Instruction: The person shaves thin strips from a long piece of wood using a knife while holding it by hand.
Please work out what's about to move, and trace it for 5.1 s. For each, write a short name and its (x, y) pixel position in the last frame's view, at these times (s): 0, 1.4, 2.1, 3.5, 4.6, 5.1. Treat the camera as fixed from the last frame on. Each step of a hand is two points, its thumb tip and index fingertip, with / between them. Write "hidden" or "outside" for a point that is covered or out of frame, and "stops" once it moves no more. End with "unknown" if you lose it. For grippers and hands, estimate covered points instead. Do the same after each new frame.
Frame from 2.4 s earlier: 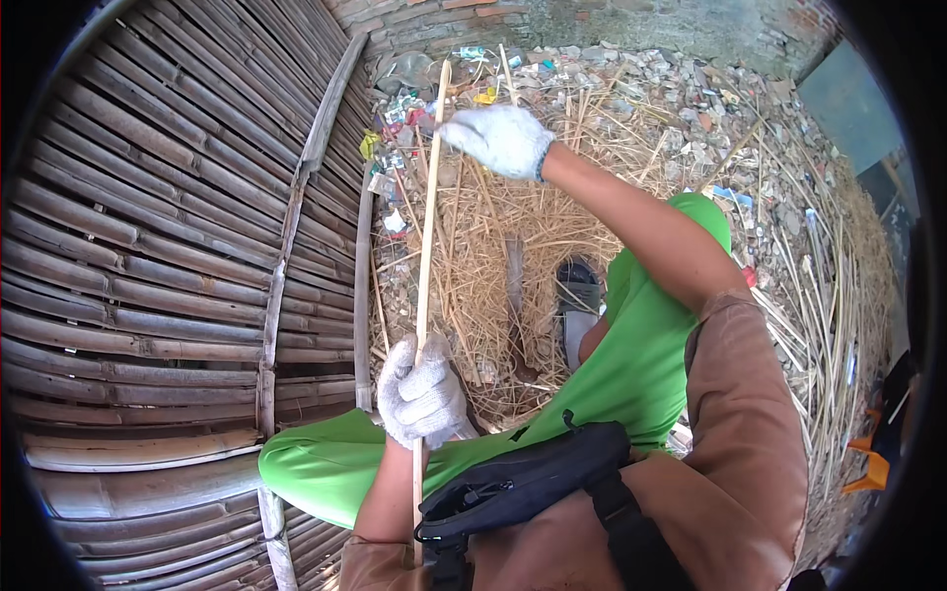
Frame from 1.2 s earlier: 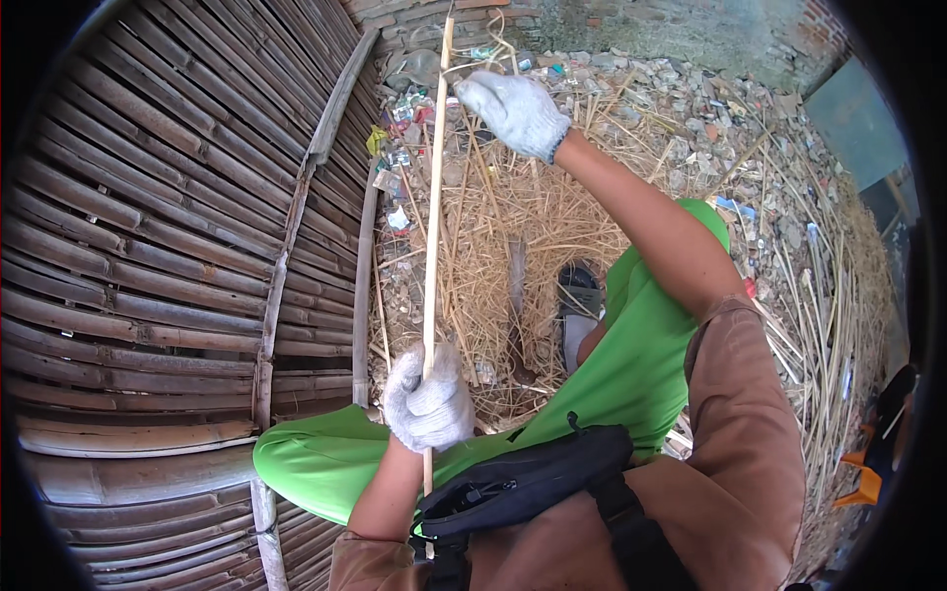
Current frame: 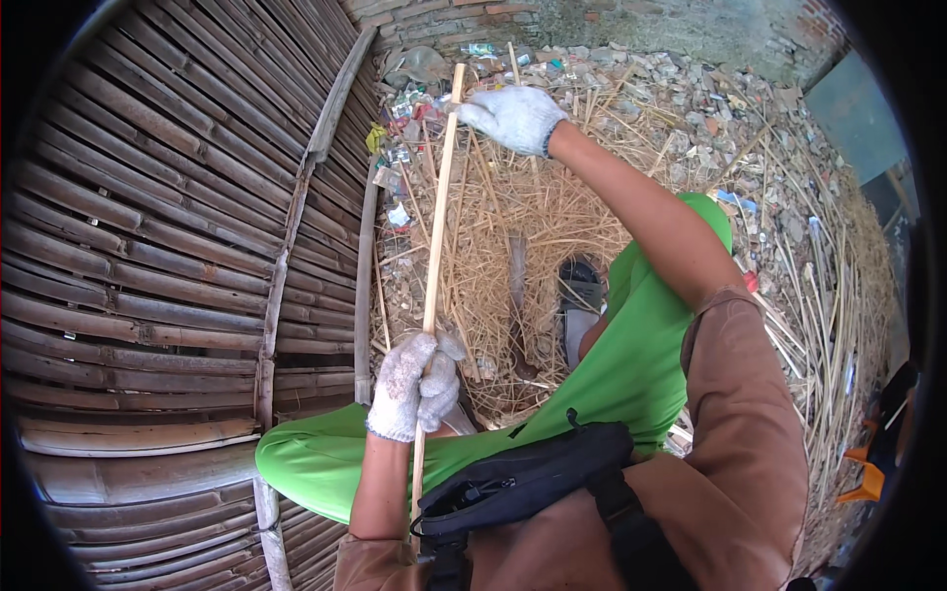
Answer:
long bamboo strip: (431, 295) (427, 286) (449, 303) (425, 291) (362, 237) (369, 256)
red utility knife: (462, 106) (443, 230) (502, 85) (533, 44) (430, 176) (437, 177)
left hand: (424, 337)/(457, 354) (435, 332)/(428, 339) (451, 351)/(440, 356) (413, 335)/(443, 338) (414, 296)/(406, 262) (514, 418)/(539, 365)
right hand: (454, 112)/(480, 118) (436, 245)/(457, 231) (498, 87)/(516, 94) (499, 46)/(495, 67) (417, 198)/(439, 178) (427, 202)/(441, 173)

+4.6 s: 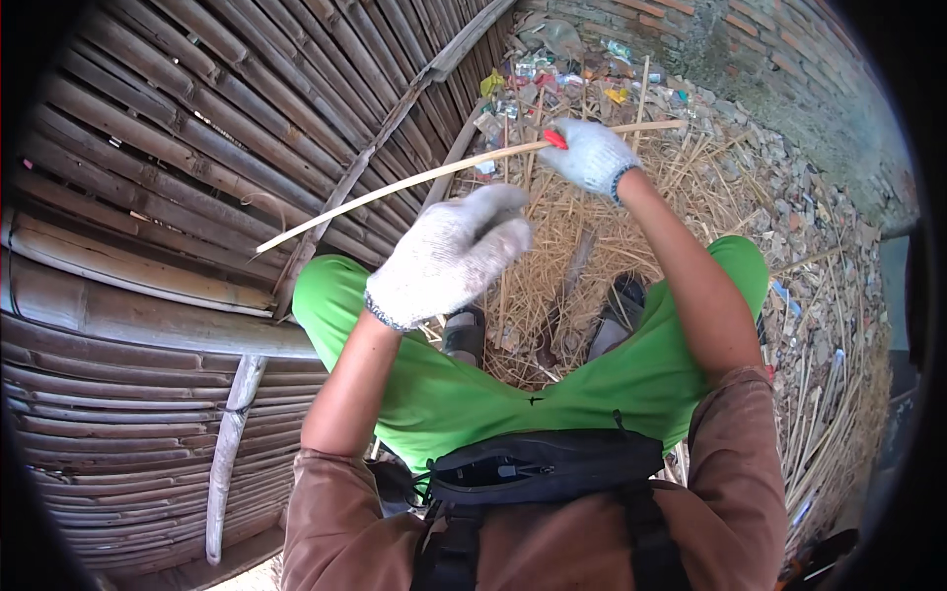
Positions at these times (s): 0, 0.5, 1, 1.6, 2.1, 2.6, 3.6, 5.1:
long bamboo strip: (466, 164) (460, 186) (513, 148) (566, 168) (565, 178) (558, 179) (529, 184) (516, 202)
red utility knife: (555, 139) (559, 143) (584, 112) (603, 129) (617, 137) (611, 135) (606, 97) (571, 145)
left hand: (525, 237)/(523, 203) (584, 389)/(626, 348) (333, 212)/(328, 203) (371, 316)/(358, 305) (638, 383)/(653, 346) (687, 437)/(720, 412) (515, 213)/(523, 210) (497, 230)/(522, 224)
right hand: (538, 152)/(561, 145) (542, 161)/(562, 141) (571, 129)/(587, 117) (608, 154)/(618, 144) (617, 158)/(627, 149) (611, 154)/(619, 144) (586, 103)/(599, 58) (543, 129)/(539, 142)

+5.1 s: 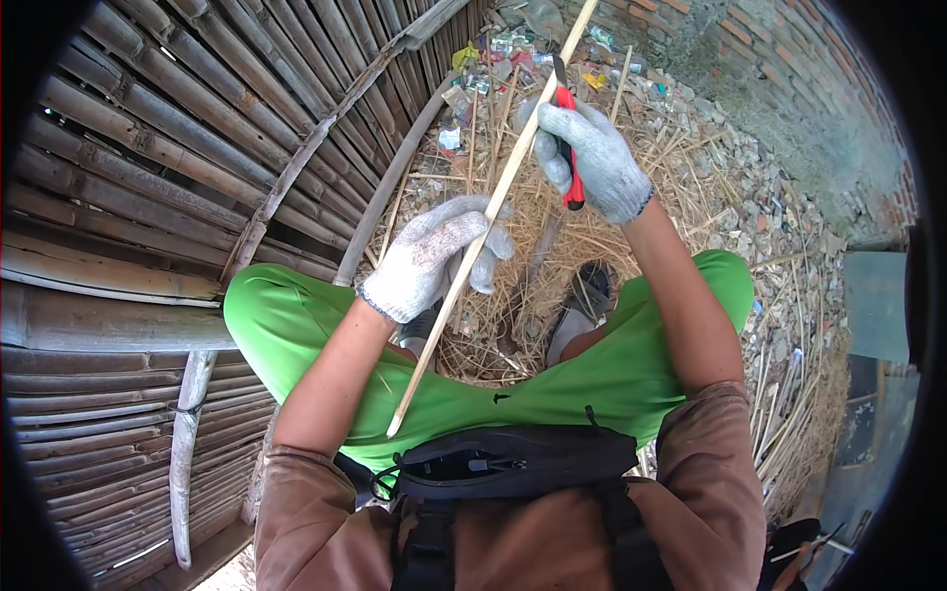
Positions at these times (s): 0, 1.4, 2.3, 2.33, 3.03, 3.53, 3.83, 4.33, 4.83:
long bamboo strip: (502, 189) (486, 174) (479, 200) (478, 201) (479, 213) (456, 198) (476, 206) (469, 224) (478, 222)
red utility knife: (568, 133) (528, 153) (547, 153) (535, 157) (533, 166) (565, 146) (525, 172) (669, 129) (518, 188)
left hand: (480, 219)/(505, 213) (474, 215)/(487, 217) (465, 225)/(477, 209) (466, 226)/(477, 206) (478, 222)/(484, 224) (455, 215)/(465, 208) (472, 228)/(478, 221) (460, 248)/(471, 246) (471, 243)/(482, 242)
right hand: (539, 112)/(532, 125) (512, 162)/(536, 164) (550, 149)/(553, 153) (537, 159)/(544, 161) (519, 174)/(540, 175) (558, 152)/(565, 158) (510, 181)/(528, 185) (642, 114)/(644, 140) (504, 199)/(526, 204)

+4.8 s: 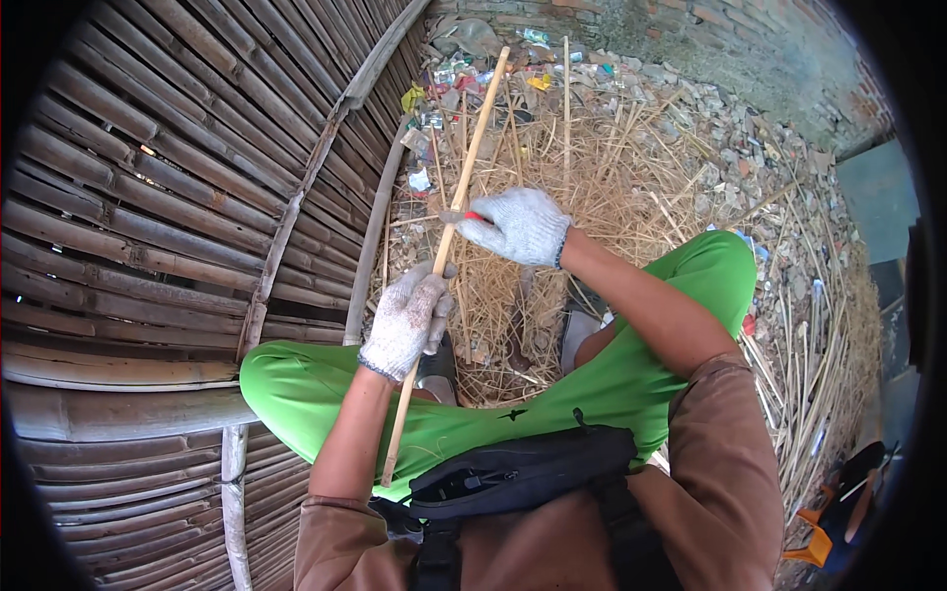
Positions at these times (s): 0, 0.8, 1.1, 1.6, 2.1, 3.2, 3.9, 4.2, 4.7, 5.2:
long bamboo strip: (441, 259) (448, 270) (445, 271) (473, 258) (495, 256) (458, 221) (464, 222) (458, 215) (470, 223) (465, 223)
red utility knife: (472, 216) (473, 240) (566, 130) (512, 181) (557, 131) (484, 204) (471, 254) (472, 234) (525, 150) (489, 212)
left hand: (438, 280)/(452, 276) (445, 293)/(456, 288) (442, 299)/(452, 297) (463, 287)/(487, 281) (470, 326)/(495, 296) (444, 281)/(466, 277) (445, 291)/(460, 287) (440, 280)/(458, 277) (444, 292)/(462, 290) (448, 295)/(458, 286)
right hand: (460, 231)/(487, 227) (464, 249)/(490, 243) (543, 131)/(562, 153) (475, 163)/(479, 180) (531, 110)/(511, 123) (470, 208)/(492, 212) (458, 271)/(485, 262) (462, 243)/(488, 232) (503, 161)/(527, 168) (473, 227)/(505, 229)

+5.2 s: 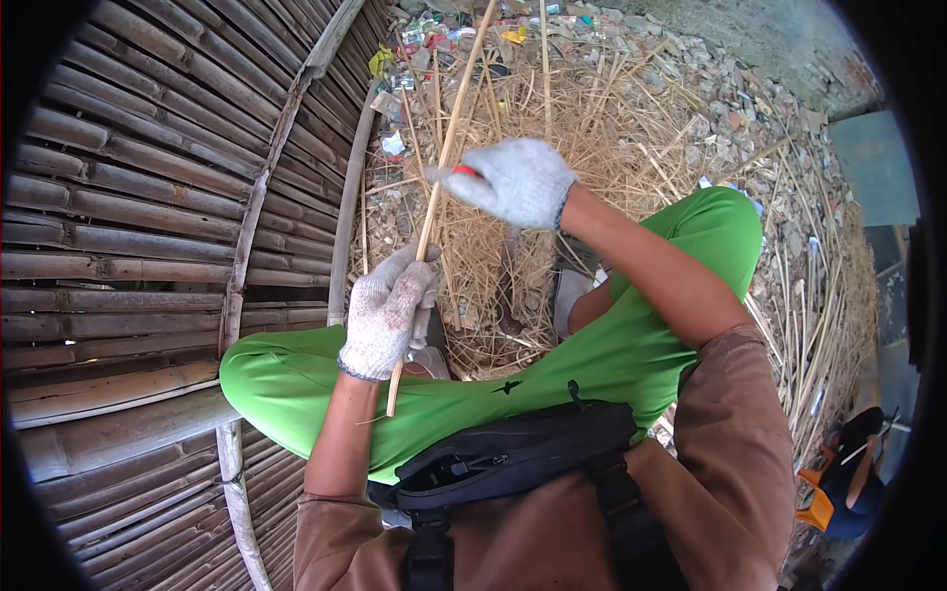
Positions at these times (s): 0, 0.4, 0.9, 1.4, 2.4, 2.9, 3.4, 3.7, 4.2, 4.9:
long bamboo strip: (438, 185) (441, 180) (444, 191) (436, 188) (440, 185) (419, 194) (414, 194) (436, 197) (436, 194) (429, 194)
red utility knife: (465, 171) (449, 220) (458, 202) (481, 139) (491, 109) (437, 210) (434, 216) (480, 112) (481, 109) (454, 175)
left hand: (424, 266)/(435, 255) (423, 266)/(434, 254) (428, 275)/(437, 260) (421, 273)/(431, 260) (426, 276)/(425, 261) (409, 270)/(427, 265) (402, 275)/(426, 274) (408, 286)/(434, 286) (405, 282)/(431, 284) (416, 280)/(445, 273)
right hand: (447, 189)/(484, 188) (435, 225)/(476, 219) (447, 209)/(485, 205) (461, 154)/(494, 155) (470, 125)/(498, 130) (422, 214)/(463, 207) (424, 214)/(460, 208) (457, 129)/(493, 136) (454, 130)/(493, 138) (443, 187)/(472, 180)

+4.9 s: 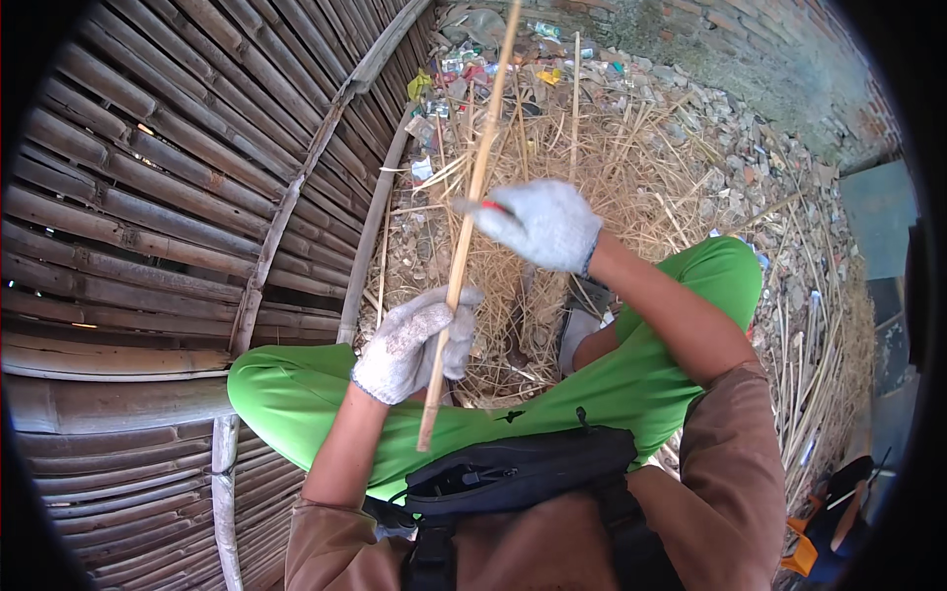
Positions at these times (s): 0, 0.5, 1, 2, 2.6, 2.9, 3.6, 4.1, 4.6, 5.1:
long bamboo strip: (469, 222) (463, 201) (476, 219) (449, 209) (454, 216) (447, 215) (455, 220) (454, 218) stops
red utility knife: (491, 207) (518, 143) (521, 128) (464, 225) (465, 249) (474, 200) (458, 254) (461, 249) (465, 241) (490, 166)
left hand: (448, 301)/(474, 298) (439, 298)/(462, 298) (446, 301)/(470, 312) (432, 285)/(456, 308) (438, 293)/(460, 310) (437, 294)/(457, 309) (430, 301)/(447, 311) stops
right hand: (481, 217)/(506, 214) (490, 156)/(517, 167) (498, 148)/(526, 157) (450, 236)/(485, 231) (456, 267)/(482, 252) (462, 219)/(491, 212) (452, 261)/(484, 250) (452, 257)/(486, 248) (453, 247)/(491, 242) (472, 186)/(504, 185)

